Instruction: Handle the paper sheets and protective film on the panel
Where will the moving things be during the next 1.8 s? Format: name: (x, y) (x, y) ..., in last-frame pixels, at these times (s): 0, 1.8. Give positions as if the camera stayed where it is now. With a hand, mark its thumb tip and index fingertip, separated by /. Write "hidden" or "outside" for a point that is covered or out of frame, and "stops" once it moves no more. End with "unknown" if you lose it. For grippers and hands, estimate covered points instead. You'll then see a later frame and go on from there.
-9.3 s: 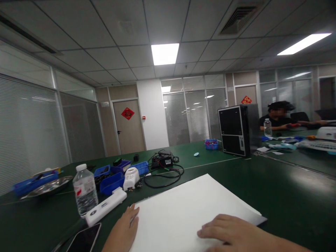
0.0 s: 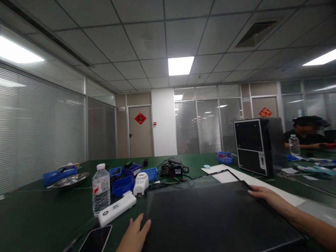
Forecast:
black display panel with grey back: (207, 213) (205, 235)
left hand: (148, 219)/(146, 213) (152, 227)/(149, 214)
right hand: (248, 187)/(237, 191) (273, 245)/(274, 242)

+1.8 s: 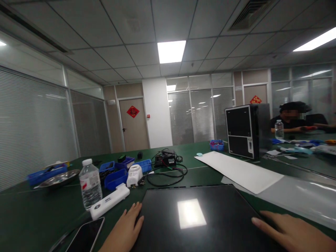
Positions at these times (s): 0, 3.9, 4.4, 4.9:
white paper sheet: (237, 170) hidden hidden (197, 225)
black display panel with grey back: (194, 218) (171, 224) (143, 248) (143, 248)
left hand: (142, 217)/(140, 205) (152, 236)/(150, 240) unknown

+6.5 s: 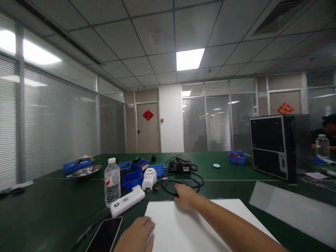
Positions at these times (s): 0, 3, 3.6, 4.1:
white paper sheet: (202, 230) (210, 244) stops
glossy clear sheet: (299, 211) (210, 237) (206, 238) (211, 242)
right hand: (173, 200)/(174, 191) outside/(270, 240) outside/(269, 244) (313, 234)/(311, 228)

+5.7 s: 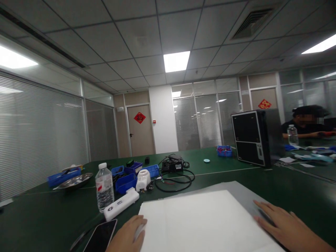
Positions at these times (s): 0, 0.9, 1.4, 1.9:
frosted translucent film: (213, 217) (196, 224) stops
left hand: (142, 233)/(147, 223) (141, 232)/(145, 222) (142, 230)/(143, 216) (148, 236)/(147, 219)
right hand: (256, 218)/(254, 204) (253, 222)/(250, 208) (252, 219)/(248, 212) (230, 198)/(243, 209)

